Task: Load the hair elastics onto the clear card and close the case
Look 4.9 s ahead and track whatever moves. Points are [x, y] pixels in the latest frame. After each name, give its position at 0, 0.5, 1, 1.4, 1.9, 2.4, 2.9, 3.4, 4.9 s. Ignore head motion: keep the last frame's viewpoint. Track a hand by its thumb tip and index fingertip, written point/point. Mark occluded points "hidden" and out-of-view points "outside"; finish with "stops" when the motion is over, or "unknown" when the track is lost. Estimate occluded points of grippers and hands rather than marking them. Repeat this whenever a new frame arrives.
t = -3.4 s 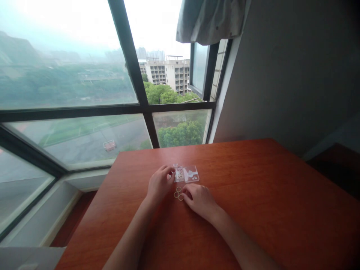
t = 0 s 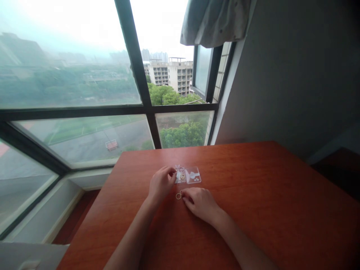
small pale hair elastic: [182, 192] [183, 192] [187, 195] [187, 196] [188, 196] [189, 193] [192, 182] hidden hidden
small yellow hair elastic: [178, 197] [184, 200] [187, 201] [187, 203] [188, 203] [188, 203] [188, 203] [188, 203] [191, 182]
left hand: [175, 174]/[176, 176] [175, 175]/[176, 175] [175, 175]/[176, 176] [175, 175]/[177, 176] [176, 175]/[177, 176] [179, 175]/[180, 177] [189, 185]/[190, 186] [179, 176]/[179, 179] [188, 184]/[190, 187]
right hand: [185, 198]/[182, 198] [188, 199]/[186, 201] [190, 199]/[188, 200] [189, 201]/[189, 201] [189, 194]/[189, 194] [192, 191]/[192, 192] [194, 184]/[194, 184] [193, 191]/[191, 193] [194, 184]/[193, 185]

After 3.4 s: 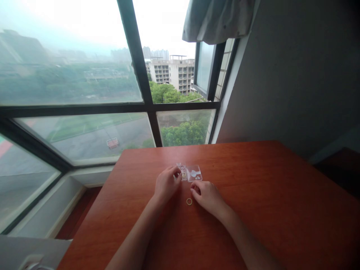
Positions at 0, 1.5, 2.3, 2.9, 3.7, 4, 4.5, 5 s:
clear plastic case base: [181, 173] [181, 173] [181, 173] [182, 174] [187, 177] stops
small yellow hair elastic: [189, 201] [192, 180] hidden hidden hidden hidden hidden hidden
left hand: [180, 174]/[180, 177] [189, 182]/[191, 185] [178, 173]/[179, 175] [181, 182]/[177, 165] [190, 184]/[184, 165] [189, 185]/[186, 167] stops
right hand: [194, 189]/[192, 191] [195, 182]/[194, 183] [198, 181]/[196, 182] [200, 178]/[202, 170] [194, 182]/[190, 172] [194, 182]/[190, 173] stops

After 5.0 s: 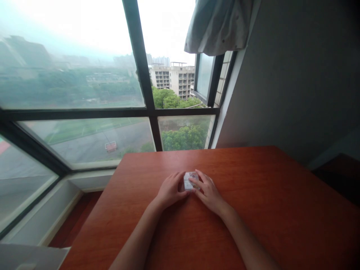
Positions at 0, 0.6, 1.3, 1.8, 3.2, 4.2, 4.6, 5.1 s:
clear plastic case base: [190, 182] [191, 182] [191, 183] [191, 185] [228, 173] stops
clear case lid with white print: [191, 180] [192, 180] [192, 181] [191, 182] [228, 171] stops
left hand: [189, 192]/[187, 174] [190, 190]/[187, 174] [190, 192]/[188, 175] [190, 189]/[188, 176] [185, 187]/[189, 185] [182, 184]/[185, 184] stops
right hand: [194, 189]/[189, 180] [194, 188]/[192, 174] [196, 185]/[193, 174] [198, 184]/[193, 178] [193, 189]/[191, 191] stops

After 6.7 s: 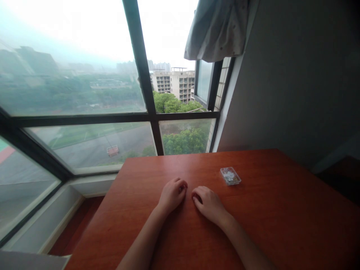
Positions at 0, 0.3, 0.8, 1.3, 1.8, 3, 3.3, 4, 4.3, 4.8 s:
clear plastic case base: [230, 177] [230, 177] [230, 177] [230, 177] [230, 177] [230, 177] [230, 177] [230, 177] [229, 177] [198, 188]
clear case lid with white print: [230, 175] [230, 175] [230, 175] [230, 175] [230, 175] [230, 175] [230, 175] [230, 175] [229, 175] [198, 185]
left hand: [183, 189]/[187, 189] [183, 189]/[187, 189] [183, 189]/[187, 189] [183, 189]/[187, 189] [183, 189]/[187, 189] [184, 189]/[187, 189] [183, 189]/[187, 189] [183, 189]/[187, 189] [184, 188]/[187, 189] [192, 199]/[193, 178]
right hand: [196, 197]/[193, 198] [196, 197]/[193, 199] [196, 197]/[193, 199] [196, 197]/[193, 199] [196, 198]/[193, 199] [196, 197]/[193, 199] [196, 197]/[193, 199] [214, 178]/[211, 177] [225, 177]/[227, 172] [198, 191]/[200, 176]

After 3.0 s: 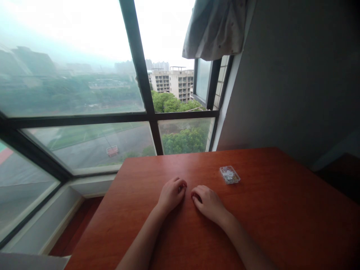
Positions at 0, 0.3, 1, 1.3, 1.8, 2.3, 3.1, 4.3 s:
clear plastic case base: [229, 175] [229, 175] [229, 175] [228, 176] [198, 187] [193, 190] [167, 184] [146, 177]
clear case lid with white print: [229, 173] [229, 173] [229, 173] [228, 173] [198, 185] [194, 188] [195, 186] [191, 194]
left hand: [183, 189]/[186, 189] [182, 188]/[186, 188] [183, 189]/[187, 188] [183, 188]/[186, 188] [191, 199]/[192, 178] [198, 200]/[195, 179] [168, 196]/[173, 172] [149, 182]/[151, 168]
right hand: [195, 197]/[192, 198] [195, 197]/[192, 198] [213, 177]/[210, 176] [224, 176]/[226, 171] [197, 190]/[199, 175] [193, 194]/[193, 177] [193, 191]/[193, 178] [188, 200]/[188, 184]

